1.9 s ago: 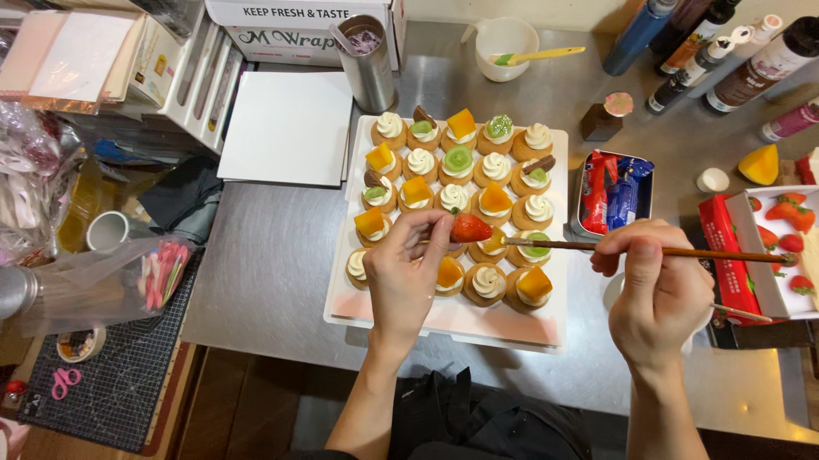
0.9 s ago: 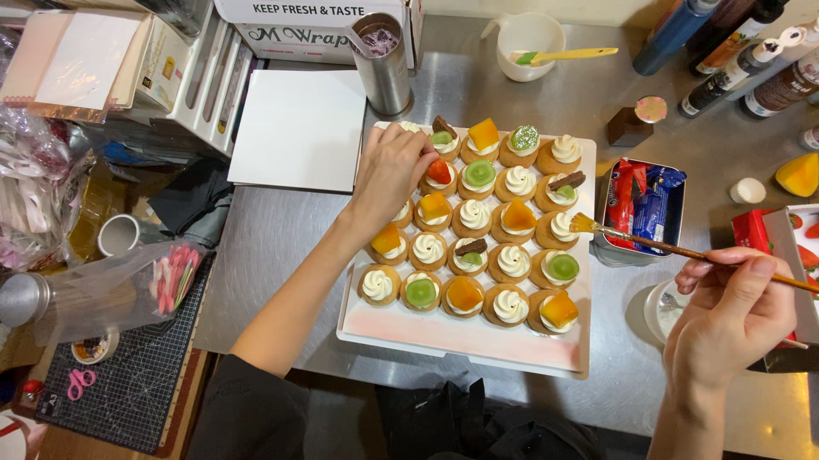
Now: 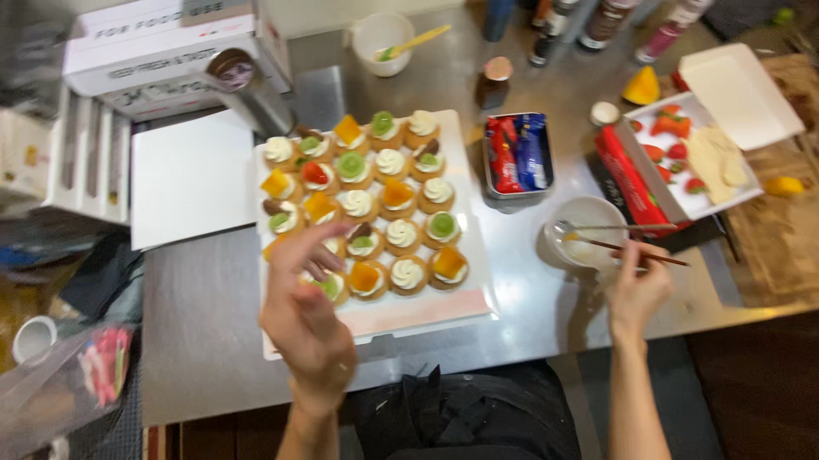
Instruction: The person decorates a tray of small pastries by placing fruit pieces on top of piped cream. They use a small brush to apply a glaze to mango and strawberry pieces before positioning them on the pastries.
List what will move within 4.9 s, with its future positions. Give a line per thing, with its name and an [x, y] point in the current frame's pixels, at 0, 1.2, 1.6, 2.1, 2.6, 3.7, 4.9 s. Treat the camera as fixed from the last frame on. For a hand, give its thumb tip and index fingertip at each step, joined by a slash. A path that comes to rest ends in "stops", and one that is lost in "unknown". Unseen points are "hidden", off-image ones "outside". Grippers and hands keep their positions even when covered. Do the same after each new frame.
wooden-handled glaze brush: [624, 249] [632, 270] stops
leafy strawberry: [653, 153] [653, 153] [634, 161] [727, 154] [726, 176] [769, 128] [769, 128]
white cardboard tray with a few strawberries and a napkin: [688, 156] [703, 156] [742, 138] stops
left hand: [307, 277]/[342, 234] [611, 134]/[609, 123] [616, 179]/[620, 163] [697, 164]/[692, 157] [639, 173]/[624, 162] [684, 147]/[672, 123] [609, 186]/[576, 200]
right hand: [632, 239]/[626, 246] [727, 169]/[730, 157] [753, 179]/[748, 171] [725, 170]/[721, 152] [719, 181]/[739, 163] [737, 161]/[745, 147] [685, 186]/[678, 183]

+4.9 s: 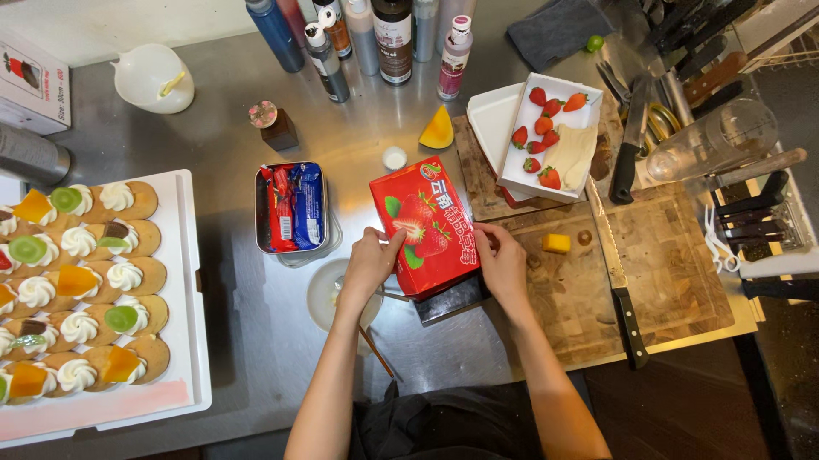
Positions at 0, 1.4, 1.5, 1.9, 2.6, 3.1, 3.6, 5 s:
wooden-handled glaze brush: [372, 346] [372, 346] [372, 346] [372, 346] [372, 346] [372, 346] [363, 337] outside
strawberry: hidden [401, 244] [401, 244] [401, 244] [399, 230] [366, 291] [168, 330] [5, 345]
red strawberry box lid: [426, 225] [583, 84] [573, 111] [561, 95] stops
left hand: [404, 231]/[384, 241] [400, 130]/[389, 138] [378, 177]/[364, 165] [336, 240]/[321, 222] [374, 240]/[370, 222] [352, 304]/[352, 280] [120, 338]/[143, 326] outside
right hand: [477, 232]/[478, 226] [577, 149]/[594, 125] [562, 161]/[579, 134] [430, 237]/[433, 224] [399, 244]/[409, 224] [367, 308]/[373, 290] [403, 344]/[414, 324] [20, 457]/[68, 414]

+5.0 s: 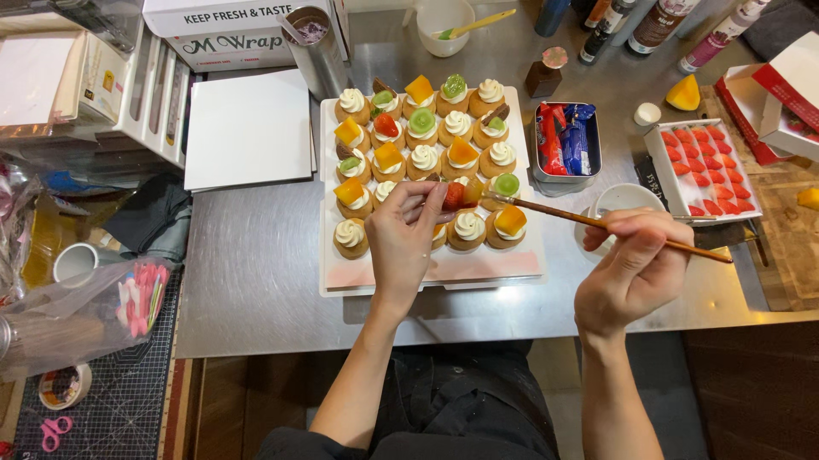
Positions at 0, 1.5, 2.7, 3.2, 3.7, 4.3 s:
wooden-handled glaze brush: [601, 224] [538, 222] [558, 175] [616, 167] [609, 171] [577, 171]
strawberry: [454, 195] [414, 232] [393, 195] [350, 194] [350, 190] [364, 193]
left hand: [440, 190]/[441, 189] [397, 230]/[398, 223] [371, 191]/[374, 188] [329, 191]/[328, 189] [330, 186]/[329, 184] [348, 188]/[346, 186]
right hand: [644, 228]/[618, 221] [594, 210]/[567, 220] [612, 162]/[584, 174] [675, 181]/[644, 180] [668, 185]/[637, 183] [633, 174]/[605, 179]

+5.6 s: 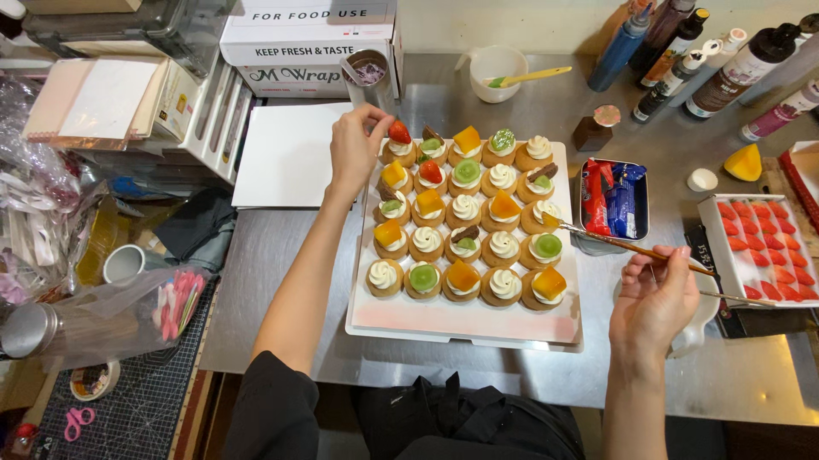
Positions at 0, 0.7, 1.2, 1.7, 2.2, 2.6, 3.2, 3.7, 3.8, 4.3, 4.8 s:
wooden-handled glaze brush: [630, 245] [624, 250] [597, 253] [667, 279] [693, 316] [762, 342] outside outside outside outside outside
strawberry: [398, 132] [386, 244] [380, 269] [379, 273] [377, 286] stops
strawberry: [770, 290] [770, 290] [770, 290] [770, 290] [770, 290] [770, 290] [770, 290] [770, 290] [770, 290] [769, 307] outside
left hand: [391, 117]/[384, 119] [372, 234]/[366, 228] [371, 259]/[367, 255] [365, 257]/[365, 253] [523, 409]/[546, 371] [765, 362]/[751, 368] [713, 315]/[720, 295] [712, 316]/[719, 293] [712, 315]/[718, 294] [709, 312]/[720, 285] outside
right hand: [688, 250]/[659, 253] [684, 251]/[656, 257] [659, 256]/[630, 261] [728, 312]/[696, 306] [709, 312]/[701, 314] [808, 354]/[783, 349] outside outside outside outside outside

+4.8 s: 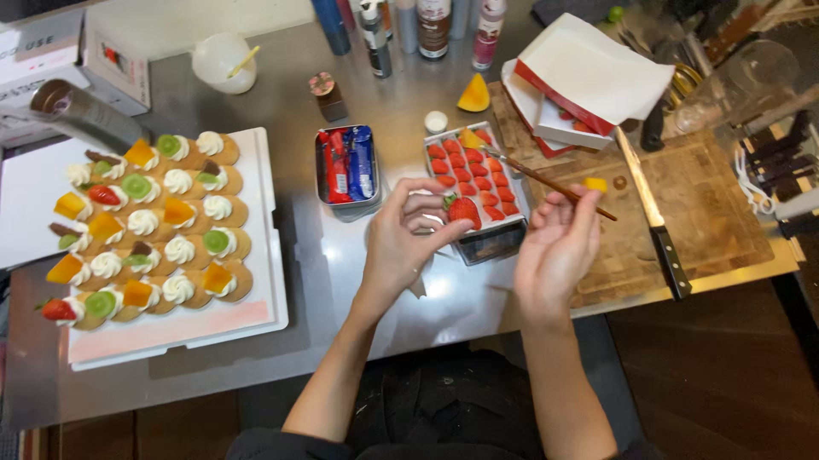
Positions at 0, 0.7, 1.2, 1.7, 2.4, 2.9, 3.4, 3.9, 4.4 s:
wooden-handled glaze brush: [537, 176] [255, 247] [150, 310] [91, 327] [136, 287] [178, 286] [218, 293] [324, 242] [326, 210]
strawberry: [463, 212] [47, 285] outside outside outside outside outside outside [30, 240]
left hand: [467, 227]/[446, 189] [133, 256]/[144, 253] [55, 272]/[64, 266] [59, 263]/[71, 260] [41, 275]/[50, 268] [36, 286]/[45, 279] outside [58, 262]/[40, 254] [136, 199]/[122, 183]
right hand: [601, 198]/[577, 190] [282, 241]/[281, 249] [144, 324]/[179, 308] [77, 351]/[125, 323] [141, 294]/[165, 290] [191, 276]/[196, 282] [241, 292]/[241, 299] [359, 254]/[347, 253] [360, 218]/[350, 218]

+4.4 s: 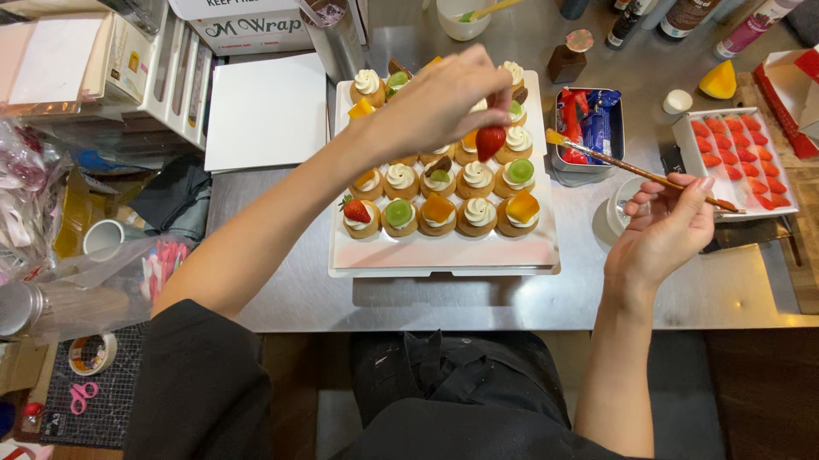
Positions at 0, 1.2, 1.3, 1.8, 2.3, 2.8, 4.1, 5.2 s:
wooden-handled glaze brush: [642, 172] [656, 189] [657, 189] [656, 190] [670, 193] [681, 242] outside outside
strawberry: [490, 141] [481, 174] [481, 169] [480, 178] [479, 182] hidden [463, 191] [463, 191]
left hand: [504, 125]/[494, 107] [497, 169]/[491, 153] [496, 162]/[490, 147] [497, 173]/[489, 159] [496, 179]/[489, 161] [476, 235]/[486, 188] [726, 171]/[730, 163] [685, 187]/[702, 180]
right hand: [711, 184]/[674, 184] [728, 204]/[690, 203] [729, 206]/[691, 204] [729, 205]/[690, 205] [737, 212]/[701, 210] [709, 240]/[693, 243] outside outside

